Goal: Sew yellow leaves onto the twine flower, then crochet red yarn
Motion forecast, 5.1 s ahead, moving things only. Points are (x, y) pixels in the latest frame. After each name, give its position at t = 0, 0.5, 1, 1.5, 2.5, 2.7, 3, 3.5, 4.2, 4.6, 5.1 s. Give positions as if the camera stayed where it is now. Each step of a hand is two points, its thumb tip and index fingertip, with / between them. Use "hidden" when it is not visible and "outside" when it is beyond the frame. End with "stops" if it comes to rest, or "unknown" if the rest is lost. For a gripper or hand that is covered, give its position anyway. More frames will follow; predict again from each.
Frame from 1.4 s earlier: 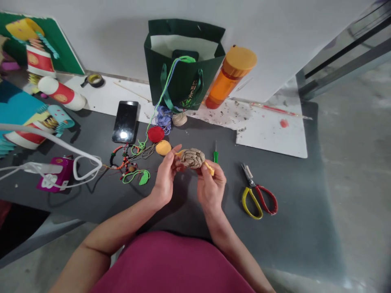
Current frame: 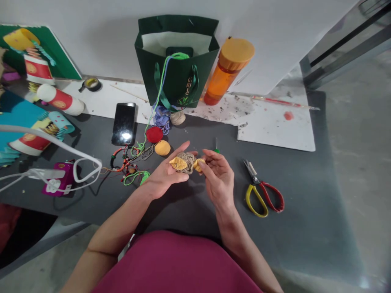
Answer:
twine flower: (186, 163) (182, 159) (182, 159) (176, 155) (183, 163) (185, 163) (188, 162) (186, 161) (182, 157) (186, 159) (176, 152)
yellow crocheted leaf: (178, 164) (173, 162) (173, 161) (167, 159) (174, 161) (176, 160) (178, 158) (178, 156) (172, 153) (179, 155) (162, 148)
left hand: (191, 178)/(193, 144) (192, 165)/(193, 149) (192, 165)/(192, 150) (189, 162)/(182, 150) (177, 154)/(189, 153) (179, 154)/(190, 149) (189, 157)/(193, 149) (187, 155)/(191, 151) (183, 152)/(185, 146) (181, 148)/(190, 147) (177, 149)/(178, 139)
right hand: (199, 162)/(204, 152) (203, 161)/(202, 155) (196, 163)/(200, 161) (195, 165)/(200, 160) (195, 163)/(192, 158) (193, 163)/(192, 161) (196, 162)/(199, 161) (195, 166)/(200, 165) (202, 162)/(206, 166) stops

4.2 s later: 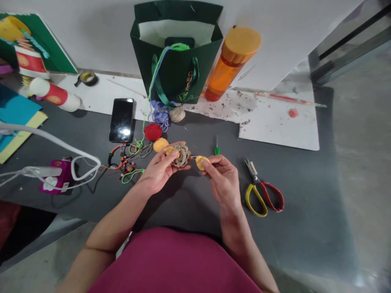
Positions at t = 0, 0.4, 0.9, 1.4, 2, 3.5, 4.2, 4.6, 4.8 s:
twine flower: (181, 155) (185, 158) (174, 150) (190, 159) (194, 156) (187, 165) (186, 161) (187, 165) (188, 164)
yellow crocheted leaf: (170, 151) (177, 154) (159, 146) (177, 155) (185, 147) (199, 155) (196, 148) stops
long metal needle: hidden hidden hidden hidden (177, 143) (203, 152) stops
left hand: (182, 150)/(184, 144) (180, 147)/(189, 145) (175, 147)/(177, 137) (189, 158)/(194, 148) (190, 158)/(189, 159) (196, 162)/(195, 157) (191, 158)/(192, 154) (193, 171)/(193, 154) (192, 165)/(188, 159)
right hand: (201, 161)/(205, 165) (198, 161)/(202, 166) (199, 160)/(203, 164) (186, 165)/(188, 159) (191, 158)/(197, 164) (199, 155)/(198, 163) (186, 164)/(190, 161) (192, 159)/(194, 165) (192, 161)/(192, 160)

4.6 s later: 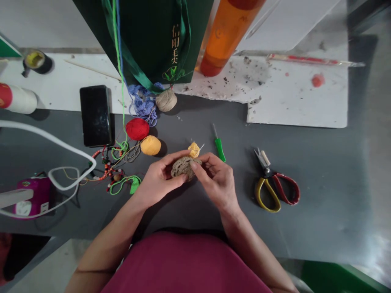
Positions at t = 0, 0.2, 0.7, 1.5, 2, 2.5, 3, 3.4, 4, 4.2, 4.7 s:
twine flower: (184, 168) (185, 168) (192, 168) (184, 168) (189, 163) (188, 164) (185, 164) (184, 162) (185, 163) (191, 158) (182, 157)
long metal needle: (201, 147) (203, 148) (209, 149) (184, 168) (190, 162) (181, 146) (174, 145) (167, 144) (169, 144) (170, 143) (163, 145)
left hand: (192, 176)/(190, 153) (191, 171)/(184, 160) (193, 168)/(190, 169) (184, 158)/(179, 166) (188, 166)/(180, 156) (192, 174)/(182, 157) (187, 171)/(180, 155) (187, 164)/(177, 153) (188, 164)/(178, 154) (192, 165)/(183, 151) (183, 159)/(184, 150)
right hand: (189, 162)/(193, 167) (189, 164)/(190, 161) (195, 157)/(197, 166) (184, 171)/(186, 164) (190, 166)/(190, 158) (187, 168)/(185, 158) (186, 171)/(186, 156) (183, 171)/(188, 151) (187, 170)/(191, 152) (195, 168)/(197, 153) (192, 164)/(196, 152)

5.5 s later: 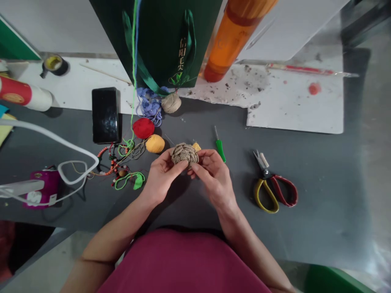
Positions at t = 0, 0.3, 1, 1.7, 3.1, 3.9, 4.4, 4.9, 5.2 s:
twine flower: (185, 155) (188, 161) (188, 166) (187, 166) (190, 169) (190, 164) (186, 163) (187, 161) (188, 166)
long metal needle: (169, 140) (183, 140) (188, 164) (187, 163) (190, 168) (187, 164) (186, 161) (175, 143) hidden
left hand: (191, 161)/(185, 150) (190, 166)/(186, 147) (190, 170)/(190, 150) (188, 171)/(189, 148) (188, 162)/(183, 146) (190, 173)/(187, 144) (183, 154)/(179, 155) (188, 158)/(178, 154) (185, 154)/(180, 159)
right hand: (192, 161)/(197, 156) (195, 158)/(195, 159) (192, 161)/(192, 162) (189, 167)/(195, 162) (191, 165)/(192, 165) (196, 157)/(196, 160) (194, 158)/(192, 162) stops

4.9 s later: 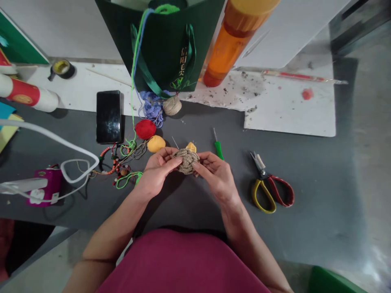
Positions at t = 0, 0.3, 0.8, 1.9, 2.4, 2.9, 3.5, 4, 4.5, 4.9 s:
twine flower: (187, 161) (188, 165) (188, 163) (192, 163) (186, 174) (175, 157) (181, 165) (173, 156) (182, 159) (183, 159)
long metal needle: (175, 143) hidden hidden hidden (181, 194) (189, 151) (203, 169) (229, 168) (205, 146) (205, 146)
left hand: (188, 158)/(179, 154) (185, 153)/(181, 159) (185, 156)/(181, 153) (170, 146)/(188, 158) (195, 177)/(189, 167) (179, 154)/(179, 145) (183, 170)/(179, 159) (177, 151)/(174, 146) (187, 157)/(183, 151) (188, 159)/(183, 154)
right hand: (189, 163)/(190, 160) (192, 163)/(190, 160) (189, 166)/(190, 160) (197, 164)/(198, 159) (191, 162)/(192, 157) (188, 163)/(188, 170) (197, 169)/(193, 171) (255, 151)/(242, 159) (193, 160)/(190, 161) (194, 159)/(190, 161)

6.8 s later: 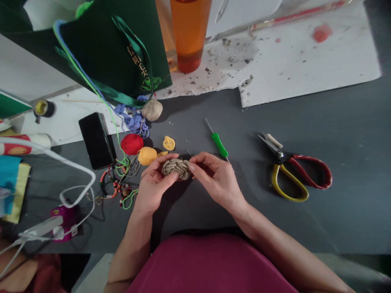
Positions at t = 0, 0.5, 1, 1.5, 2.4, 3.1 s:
twine flower: (177, 169) (181, 167) (181, 166) (180, 174) (185, 163) (183, 165)
right hand: (187, 164)/(187, 169) (189, 166)/(193, 166) (183, 171)/(193, 165) (184, 177)/(189, 170) (188, 167)/(199, 163) (186, 168)/(196, 170)

